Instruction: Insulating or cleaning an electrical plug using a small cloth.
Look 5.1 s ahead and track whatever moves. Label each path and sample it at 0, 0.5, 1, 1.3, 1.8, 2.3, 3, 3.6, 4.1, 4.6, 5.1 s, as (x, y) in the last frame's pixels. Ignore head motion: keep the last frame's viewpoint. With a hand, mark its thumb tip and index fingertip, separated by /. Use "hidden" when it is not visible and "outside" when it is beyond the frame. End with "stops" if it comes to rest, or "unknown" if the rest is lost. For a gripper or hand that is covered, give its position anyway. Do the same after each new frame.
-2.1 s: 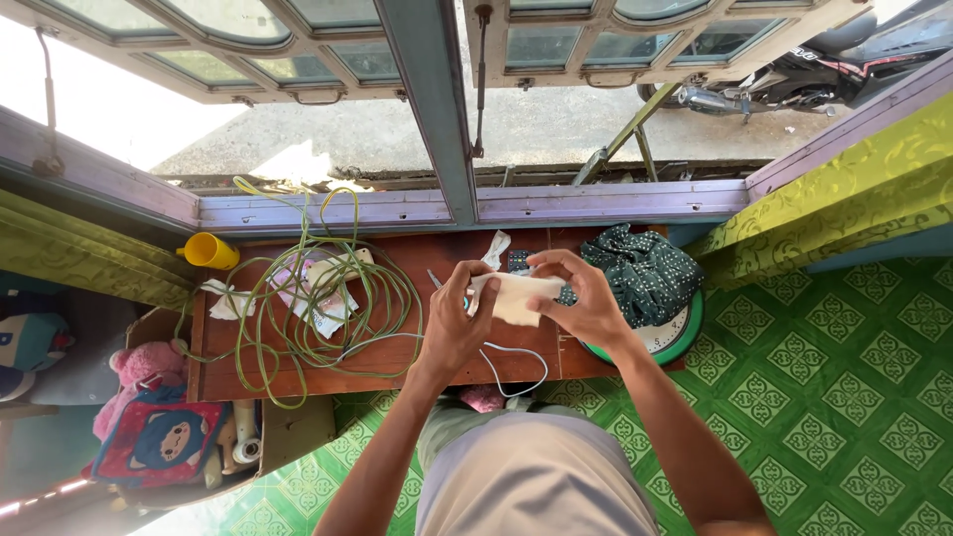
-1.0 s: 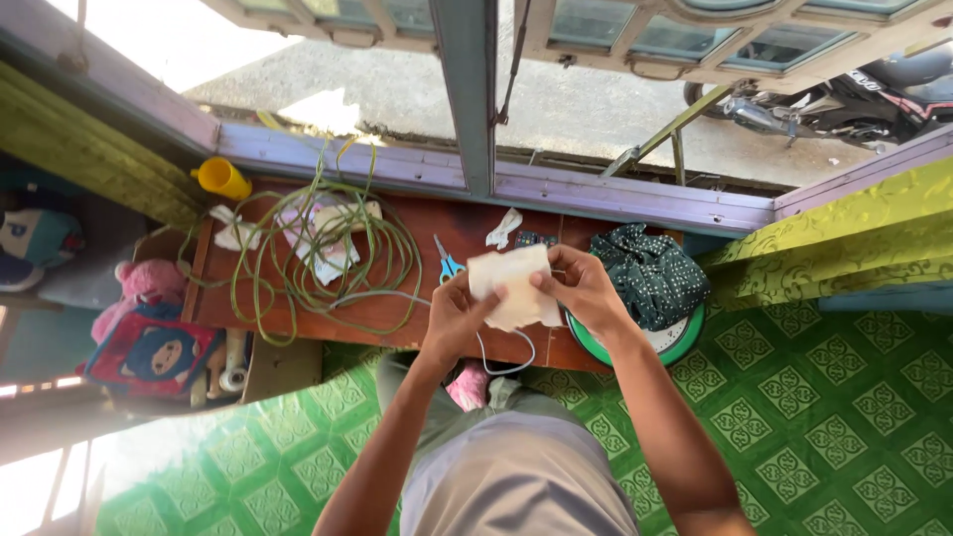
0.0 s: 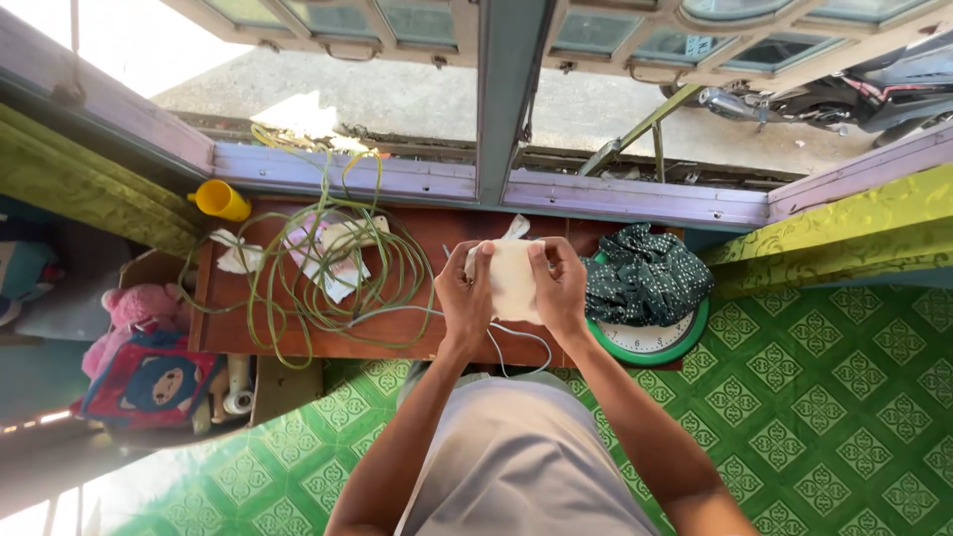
small white cloth: (512, 280) (489, 250) (488, 246) (482, 247) (486, 235) (487, 267) (492, 265) (483, 270) (477, 261) (499, 259) (504, 264)
left hand: (487, 245)/(488, 252) (471, 238)/(468, 235) (473, 243)/(465, 226) (478, 259)/(473, 215) (487, 294)/(438, 215) (482, 274)/(483, 263) (450, 267)/(451, 257) (476, 269)/(478, 261) (472, 257)/(471, 247) (483, 271)/(491, 234) (493, 290)/(501, 252)
right hand: (532, 246)/(526, 254) (517, 221)/(534, 228) (499, 242)/(516, 226) (486, 241)/(498, 224) (495, 241)/(503, 228) (513, 255)/(508, 241) (536, 239)/(527, 241) (539, 238)/(532, 238) (493, 267)/(523, 215) (513, 267)/(534, 250) (502, 287)/(512, 251)

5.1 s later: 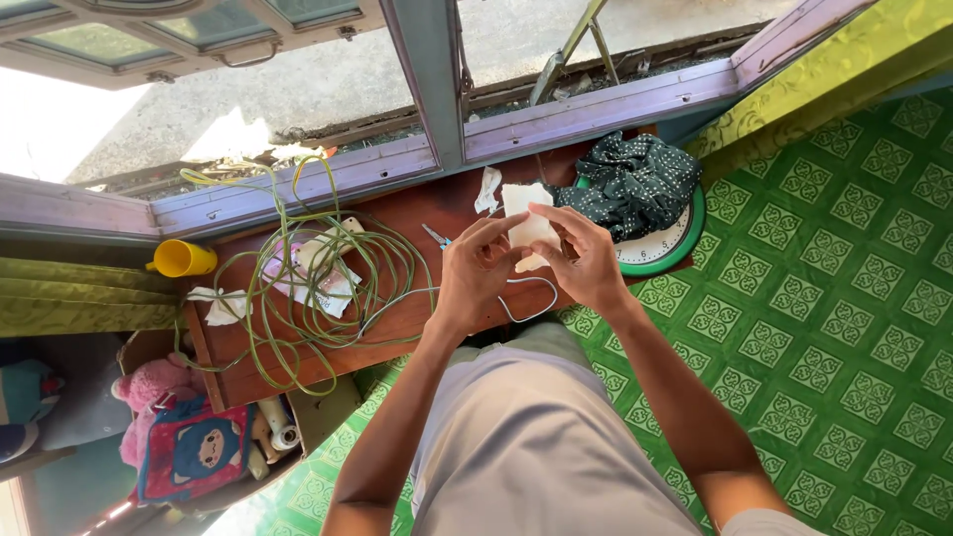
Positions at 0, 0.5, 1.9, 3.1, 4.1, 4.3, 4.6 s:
small white cloth: (529, 223) (531, 220) (548, 232) (493, 210) (485, 221) stops
left hand: (529, 254)/(523, 212) (510, 241)/(522, 216) (528, 235)/(512, 198) (480, 211)/(469, 210) (492, 218)/(463, 211) stops
right hand: (534, 247)/(532, 207) (549, 234)/(539, 213) (551, 230)/(545, 222) (534, 221)/(538, 203) (529, 215)/(533, 214) (565, 199)/(565, 209) (574, 197)/(576, 187)

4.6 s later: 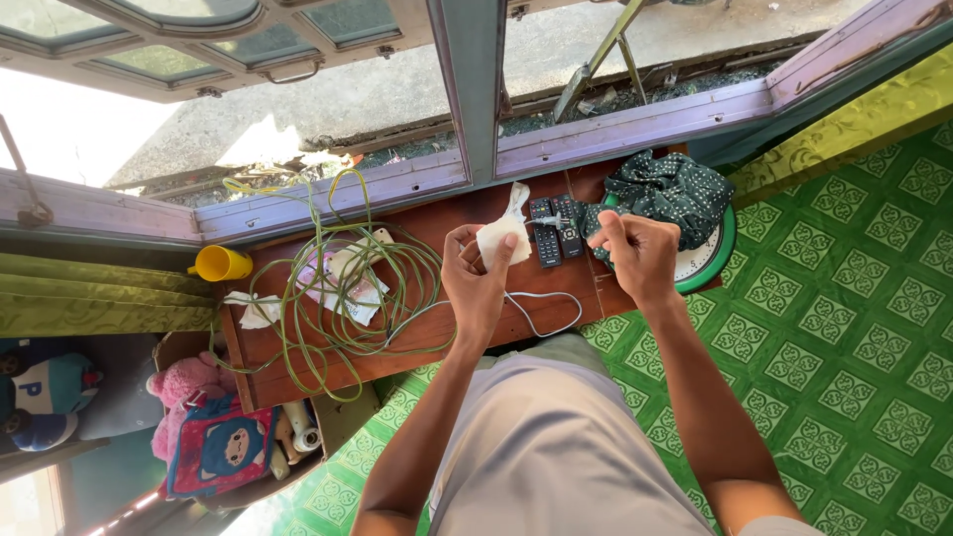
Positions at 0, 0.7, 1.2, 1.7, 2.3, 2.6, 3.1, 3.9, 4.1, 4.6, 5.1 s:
small white cloth: (503, 240) (547, 244) (579, 219) (592, 228) (592, 221) (588, 218) (594, 219) (626, 209) (626, 194) (638, 198) (646, 196)
grey electrical plug with cord: (554, 220) (554, 220) (554, 220) (554, 220) (554, 220) (548, 221) (549, 227) (583, 215) (594, 223) (586, 217) (595, 213)
left hand: (510, 237)/(487, 229) (544, 238)/(539, 231) (562, 225)/(553, 195) (554, 219)/(551, 210) (553, 200)/(552, 183) (552, 205)/(553, 191) (551, 211)/(552, 206) (593, 207)/(594, 185) (603, 215)/(608, 196) (608, 215)/(608, 206) (620, 215)/(615, 202)
right hand: (596, 222)/(598, 211) (547, 248)/(544, 205) (581, 223)/(578, 212) (596, 225)/(593, 224) (597, 223)/(592, 220) (594, 218)/(588, 218) (600, 219)/(593, 216) (633, 209)/(621, 200) (631, 203)/(620, 190) (644, 198)/(626, 192) (657, 195)/(642, 186)

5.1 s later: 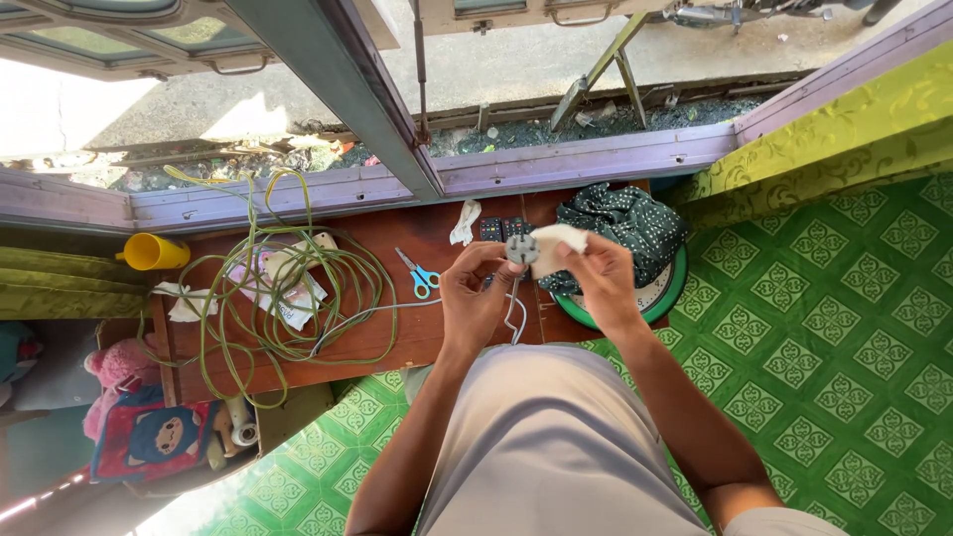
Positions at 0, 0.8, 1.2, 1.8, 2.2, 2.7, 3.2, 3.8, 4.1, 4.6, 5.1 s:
small white cloth: (555, 246) (523, 250) (489, 227) (465, 241) (455, 254) (435, 246) (405, 245) (367, 236) (369, 240) (369, 257) (373, 262)
grey electrical plug with cord: (521, 249) (521, 266) (499, 254) (487, 268) (482, 276) (463, 270) (433, 272) (408, 265) (404, 269) (402, 276) (415, 286)
left hand: (518, 265)/(516, 251) (508, 277)/(504, 237) (494, 264)/(475, 240) (459, 273)/(454, 258) (456, 278)/(444, 274) (429, 275)/(427, 264) (407, 270)/(407, 267) (341, 260)/(366, 260) (370, 286)/(372, 258) (364, 277)/(367, 271) (364, 286)/(369, 277)
right hand: (564, 247)/(555, 234) (544, 261)/(527, 239) (504, 281)/(486, 251) (493, 289)/(492, 273) (496, 290)/(480, 291) (469, 287)/(459, 262) (444, 283)/(437, 297) (420, 277)/(410, 291) (411, 283)/(412, 281) (396, 288)/(407, 283) (416, 300)/(415, 305)

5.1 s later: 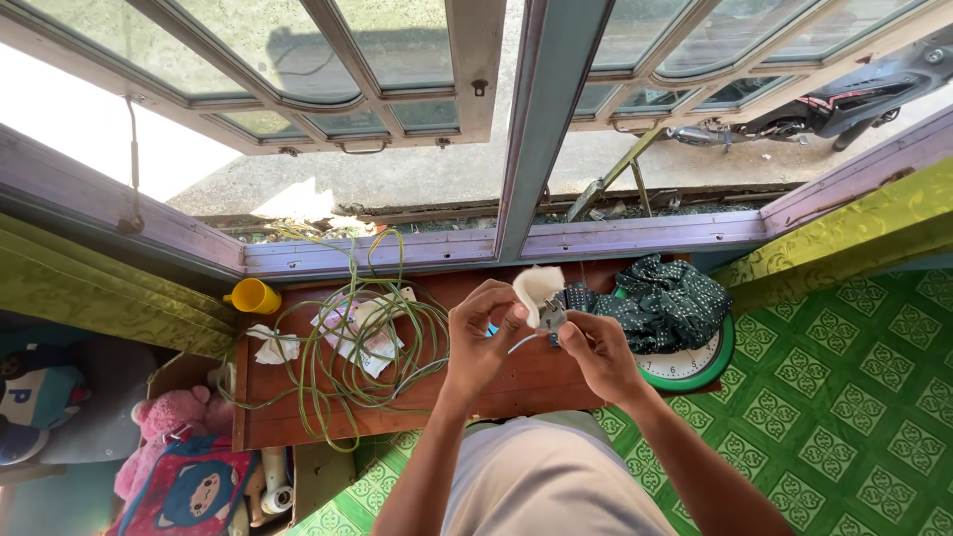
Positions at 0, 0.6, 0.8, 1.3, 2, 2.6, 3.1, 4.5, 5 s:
small white cloth: (535, 289) (531, 304) (538, 304) (538, 302) (538, 327) (515, 305) (525, 313) (558, 312) (544, 328)
grey electrical plug with cord: (551, 317) (560, 314) (554, 319) (554, 320) (559, 330) (564, 309) (571, 313) (527, 314) (523, 307)
left hand: (528, 309)/(526, 304) (528, 328)/(523, 308) (542, 335)/(533, 311) (544, 334)/(540, 316) (524, 334)/(528, 324) (521, 319)/(522, 304) (533, 324)/(522, 305) (538, 334)/(515, 313) (526, 325)/(508, 303)
right hand: (561, 327)/(547, 336) (568, 332)/(552, 336) (555, 333)/(557, 337) (561, 334)/(548, 335) (576, 333)/(562, 365) (581, 324)/(556, 344) (567, 329)/(562, 322) (565, 323)/(566, 307) (558, 326)/(549, 320)

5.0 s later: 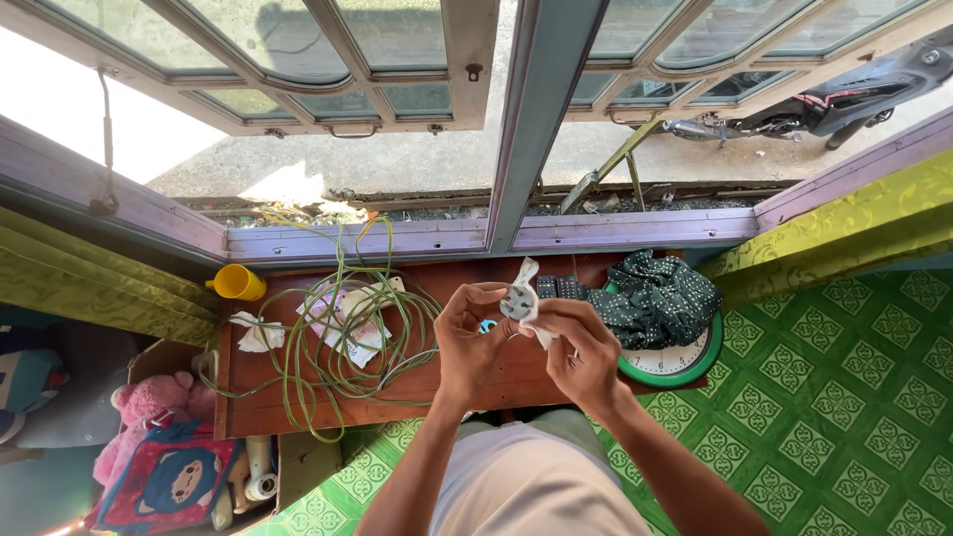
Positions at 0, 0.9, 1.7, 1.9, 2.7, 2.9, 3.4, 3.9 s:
small white cloth: (538, 325) (565, 287) (596, 252) (594, 273) (586, 271) (577, 277) (589, 274) (577, 279)
grey electrical plug with cord: (518, 302) (521, 313) (556, 284) (562, 280) (550, 275) (552, 276) (567, 277) (565, 277)
left hand: (520, 321)/(503, 298) (510, 315)/(498, 289) (535, 298)/(534, 266) (545, 295)/(542, 264) (553, 290)/(538, 270) (557, 293)/(540, 279) (555, 292)/(552, 268) (554, 288)/(551, 263)
right hand: (552, 323)/(543, 317) (578, 292)/(560, 283) (615, 260)/(593, 252) (615, 264)/(596, 259) (589, 286)/(590, 275) (582, 292)/(586, 284) (581, 291)/(574, 279) (566, 295)/(554, 281)

